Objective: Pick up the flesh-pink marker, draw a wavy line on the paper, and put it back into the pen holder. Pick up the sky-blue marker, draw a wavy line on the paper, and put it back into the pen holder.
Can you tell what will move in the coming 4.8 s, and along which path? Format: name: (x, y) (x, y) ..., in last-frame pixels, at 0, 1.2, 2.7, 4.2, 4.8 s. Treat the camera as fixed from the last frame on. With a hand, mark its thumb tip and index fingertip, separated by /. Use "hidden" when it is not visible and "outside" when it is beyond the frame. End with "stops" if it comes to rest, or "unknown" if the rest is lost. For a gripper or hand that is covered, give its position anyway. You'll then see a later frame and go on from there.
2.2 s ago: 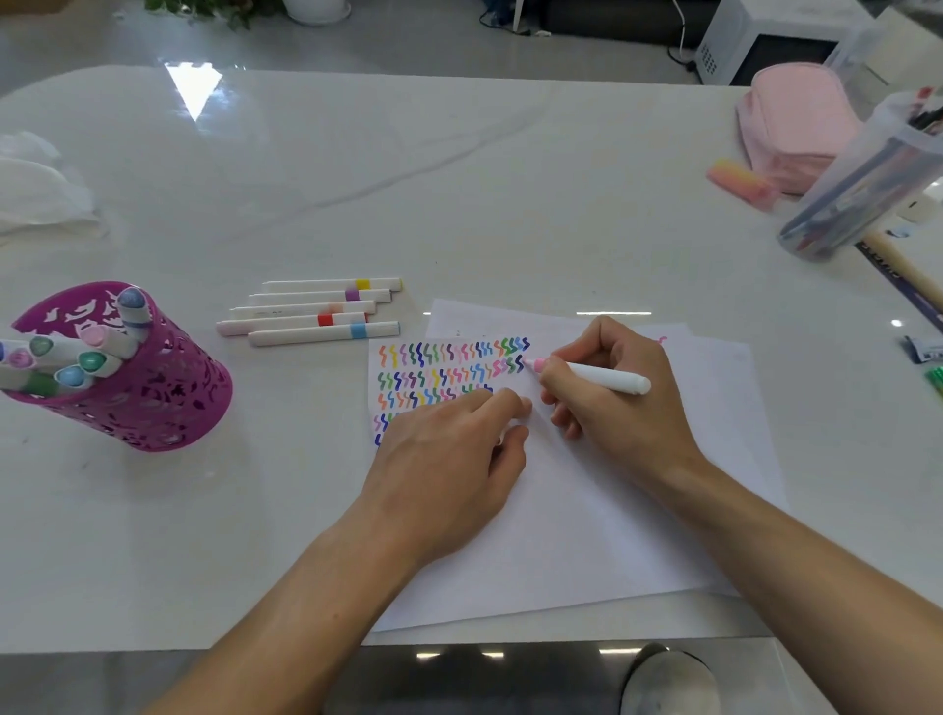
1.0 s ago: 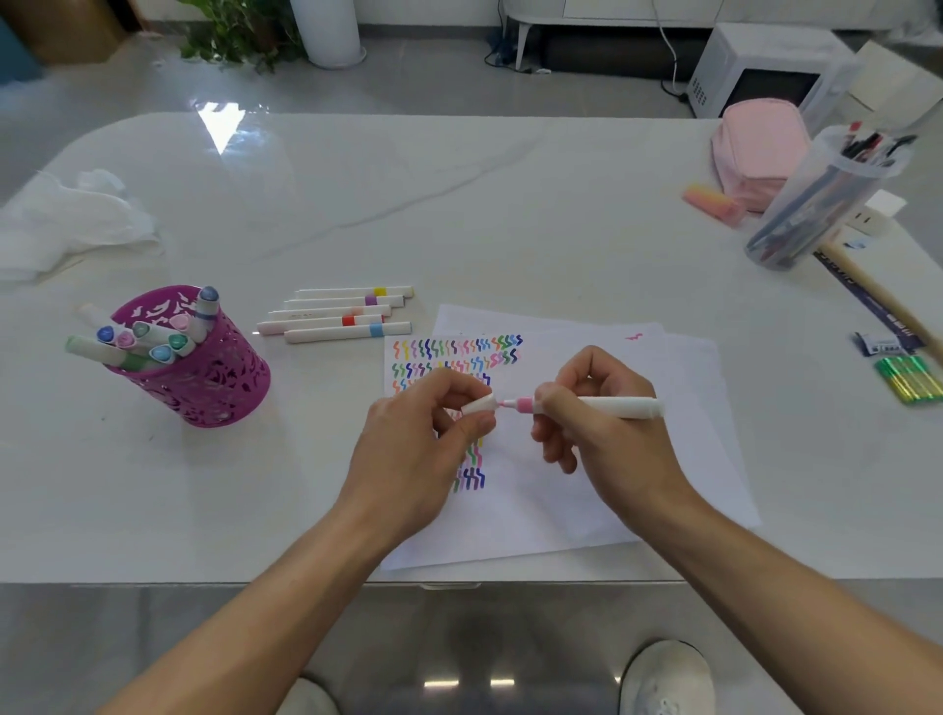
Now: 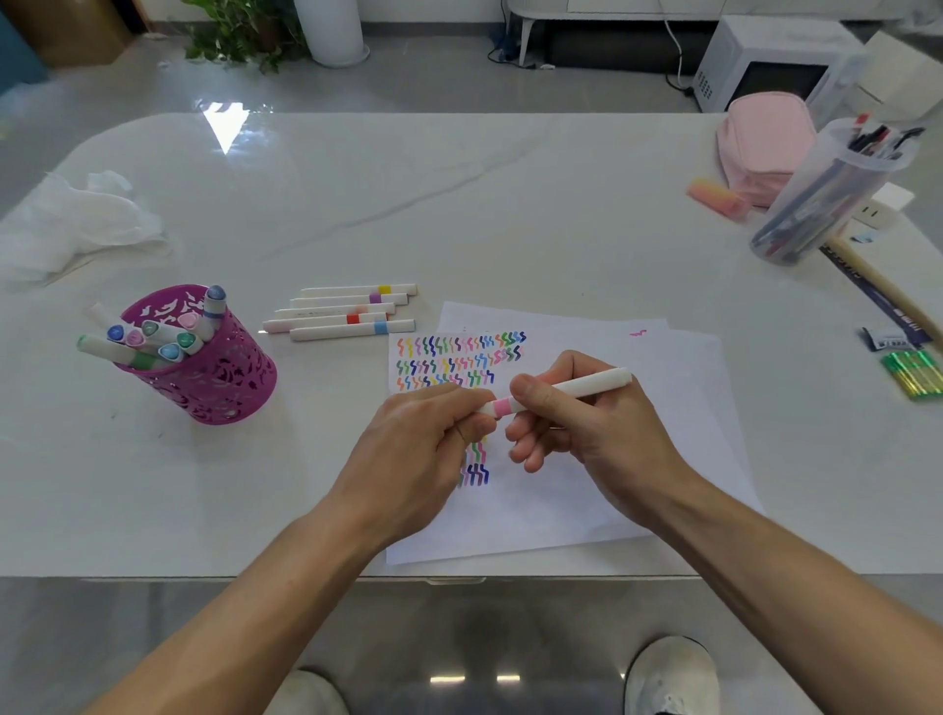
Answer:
flesh-pink marker: (557, 392) hidden (192, 309) stops
sky-blue marker: (352, 330) (352, 330) (351, 329) (476, 385) (527, 418)
left hand: (493, 409)/(498, 407) (233, 304)/(231, 257) (367, 350)/(370, 301) (483, 372)/(466, 381) (485, 406)/(508, 410)
right hand: (515, 380)/(533, 403) (463, 405)/(466, 390) (494, 401)/(487, 397) (472, 405)/(476, 375) (498, 425)/(510, 416)

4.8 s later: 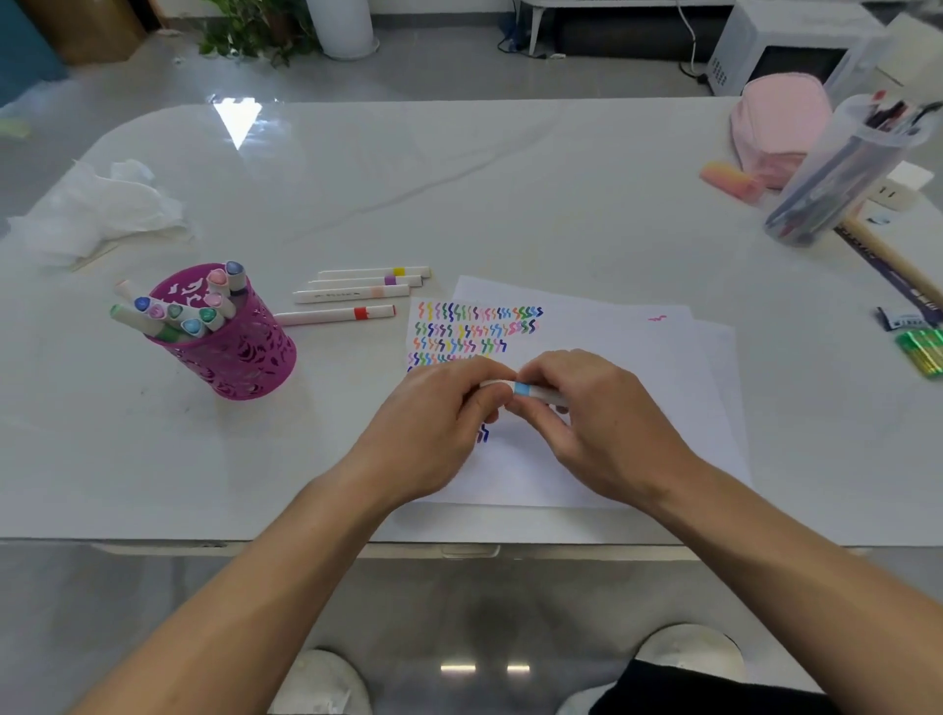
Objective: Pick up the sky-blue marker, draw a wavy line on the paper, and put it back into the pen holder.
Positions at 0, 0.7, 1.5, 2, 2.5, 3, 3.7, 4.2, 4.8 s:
sky-blue marker: (539, 394) (528, 378) (583, 332) (598, 339) (561, 354) (558, 351) (609, 331) (578, 356) (571, 356)
left hand: (498, 380)/(520, 385) (497, 360)/(503, 390) (500, 367)/(498, 388) (501, 370)/(500, 385) (503, 377)/(505, 386) (500, 379)/(500, 388) (496, 378)/(496, 377) (511, 393)/(516, 369) (508, 372)/(515, 401)
right hand: (510, 399)/(523, 391) (507, 373)/(536, 397) (575, 323)/(554, 314) (551, 306)/(531, 349) (516, 341)/(534, 347) (515, 337)/(537, 346) (571, 298)/(568, 329) (550, 331)/(538, 367) (538, 340)/(557, 387)

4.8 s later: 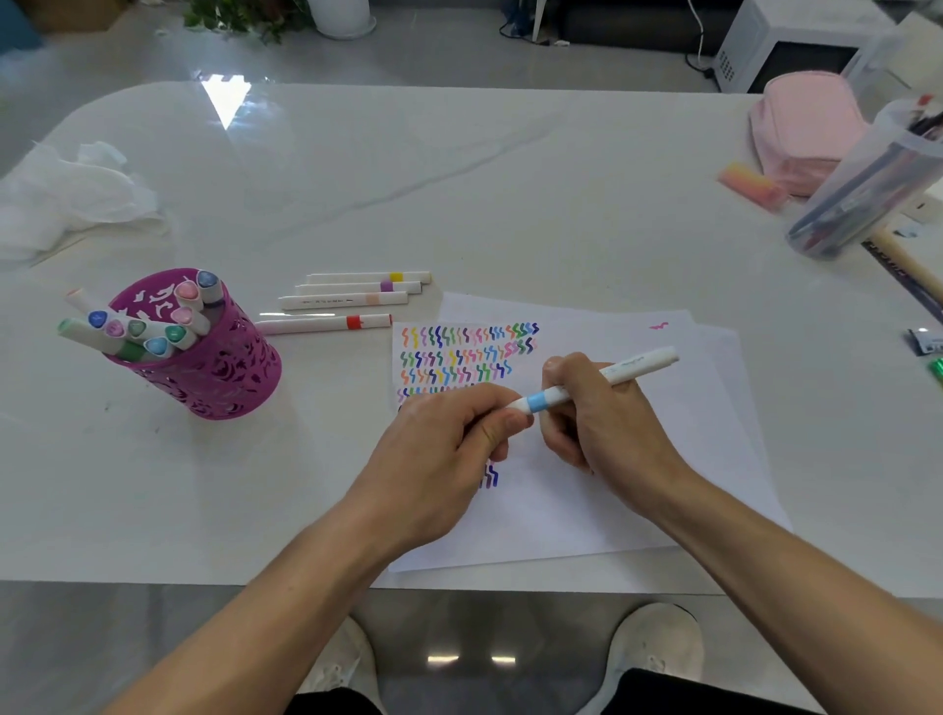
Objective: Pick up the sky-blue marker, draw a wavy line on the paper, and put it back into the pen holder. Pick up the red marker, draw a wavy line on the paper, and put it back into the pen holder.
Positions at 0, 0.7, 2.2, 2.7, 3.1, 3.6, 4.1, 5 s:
sky-blue marker: (589, 383) (588, 387) (95, 280) (164, 297) stops
red marker: (324, 323) (324, 323) (324, 323) (324, 323) (317, 323) (309, 324) (330, 329) (505, 366)
left hand: (520, 401)/(526, 433) (511, 410)/(520, 446) (47, 266)/(49, 233) (179, 316)/(123, 257) (295, 364)/(340, 304) (364, 348)/(379, 299) (391, 375)/(386, 345) (462, 337)/(456, 323)
right hand: (553, 365)/(574, 419) (527, 375)/(557, 420) (489, 355)/(483, 369) (497, 359)/(491, 367) (503, 358)/(497, 363) (534, 387)/(529, 379) (538, 387)/(533, 378) (490, 384)/(516, 299)

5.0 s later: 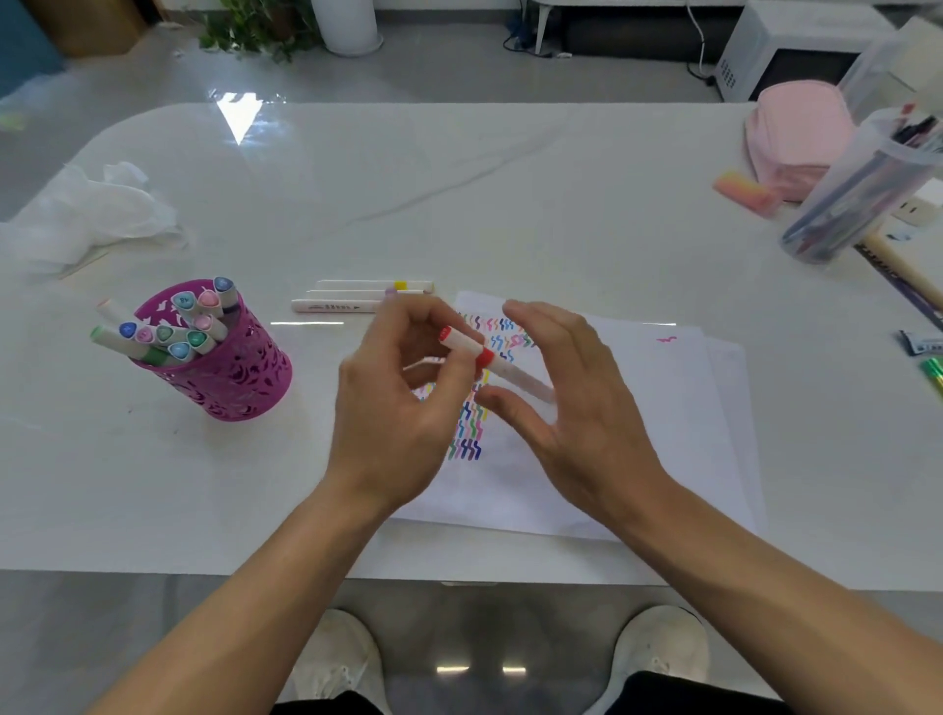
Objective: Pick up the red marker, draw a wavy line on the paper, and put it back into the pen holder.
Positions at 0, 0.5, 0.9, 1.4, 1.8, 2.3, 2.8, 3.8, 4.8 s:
red marker: (501, 367) (526, 400) (512, 396) (539, 361) (571, 376) (570, 369) (575, 370) (563, 382) (374, 311)
left hand: (460, 340)/(454, 327) (491, 387)/(502, 390) (477, 387)/(489, 395) (485, 415)/(486, 428) (499, 426)/(503, 387) (500, 420)/(505, 389) (500, 420)/(507, 391) (492, 405)/(501, 389) (337, 290)/(341, 293)
right hand: (487, 384)/(512, 304) (497, 402)/(510, 397) (494, 396)/(487, 398) (562, 378)/(532, 357) (529, 361)/(535, 356) (527, 353)/(553, 362) (532, 363)/(558, 368) (518, 373)/(541, 387) (507, 342)/(490, 340)

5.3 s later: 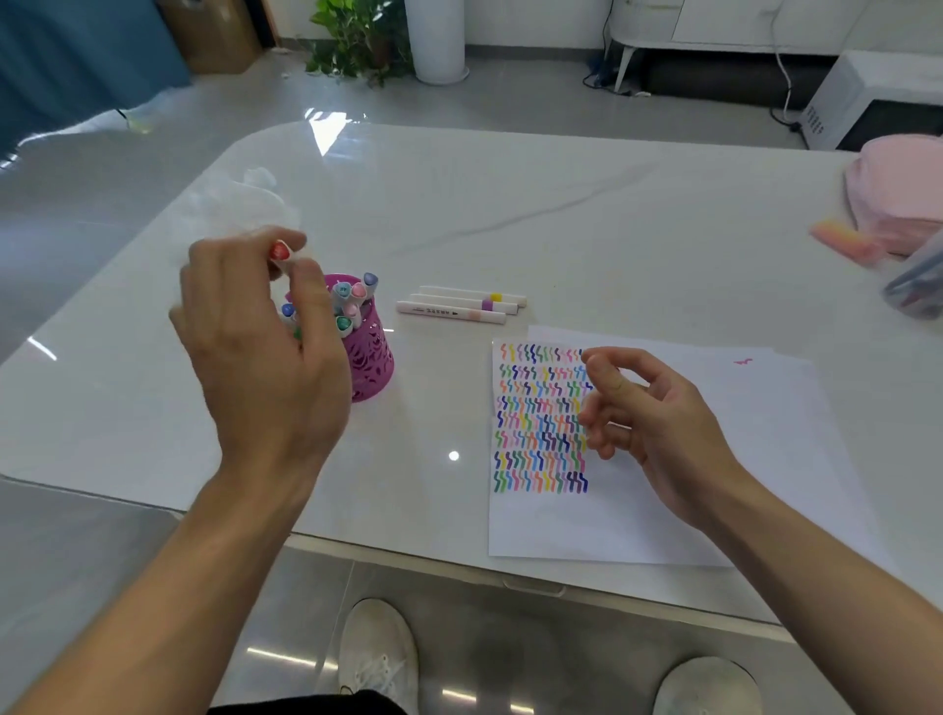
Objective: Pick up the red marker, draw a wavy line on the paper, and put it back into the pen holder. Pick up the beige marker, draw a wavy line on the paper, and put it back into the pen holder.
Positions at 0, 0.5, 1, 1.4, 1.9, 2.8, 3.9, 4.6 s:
red marker: (286, 261) (331, 291) stops
beige marker: (451, 311) (451, 311) (451, 311) (451, 311) (443, 336) (628, 400) (643, 414) (664, 385)
left hand: (288, 253)/(293, 243) (347, 296)/(322, 248) (491, 371)/(516, 348) (491, 345)/(497, 300) (474, 346)/(478, 337) (599, 389)/(598, 376) (578, 415)/(584, 404) (582, 420)/(595, 408)
right hand: (595, 360)/(580, 359) (595, 362)/(578, 361) (632, 350)/(625, 357) (658, 371)/(652, 365) (644, 391)/(640, 384) (597, 401)/(592, 376) (654, 397)/(625, 377) (619, 376)/(645, 384)

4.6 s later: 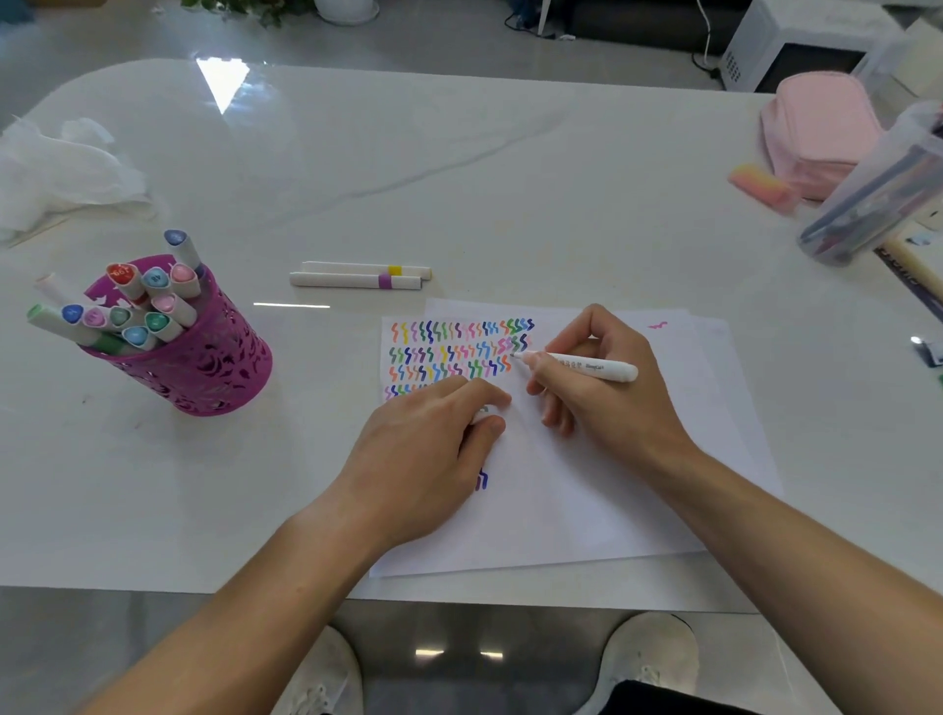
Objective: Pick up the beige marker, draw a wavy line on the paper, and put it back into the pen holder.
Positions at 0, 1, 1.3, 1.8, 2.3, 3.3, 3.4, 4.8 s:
beige marker: (579, 364) (588, 370) (610, 350) (586, 358) (565, 364) (557, 359) (545, 352) hidden
left hand: (493, 411)/(508, 393) (490, 411)/(504, 399) (492, 410)/(503, 402) (484, 396)/(490, 378) (485, 391)/(498, 399) (478, 388)/(487, 422) (474, 375)/(489, 394) (215, 319)/(191, 223)
right hand: (533, 355)/(561, 362) (538, 366)/(570, 371) (564, 331)/(584, 331) (557, 350)/(544, 370) (543, 358)/(531, 375) (525, 361)/(500, 375) (523, 355)/(490, 363) (484, 356)/(481, 332)

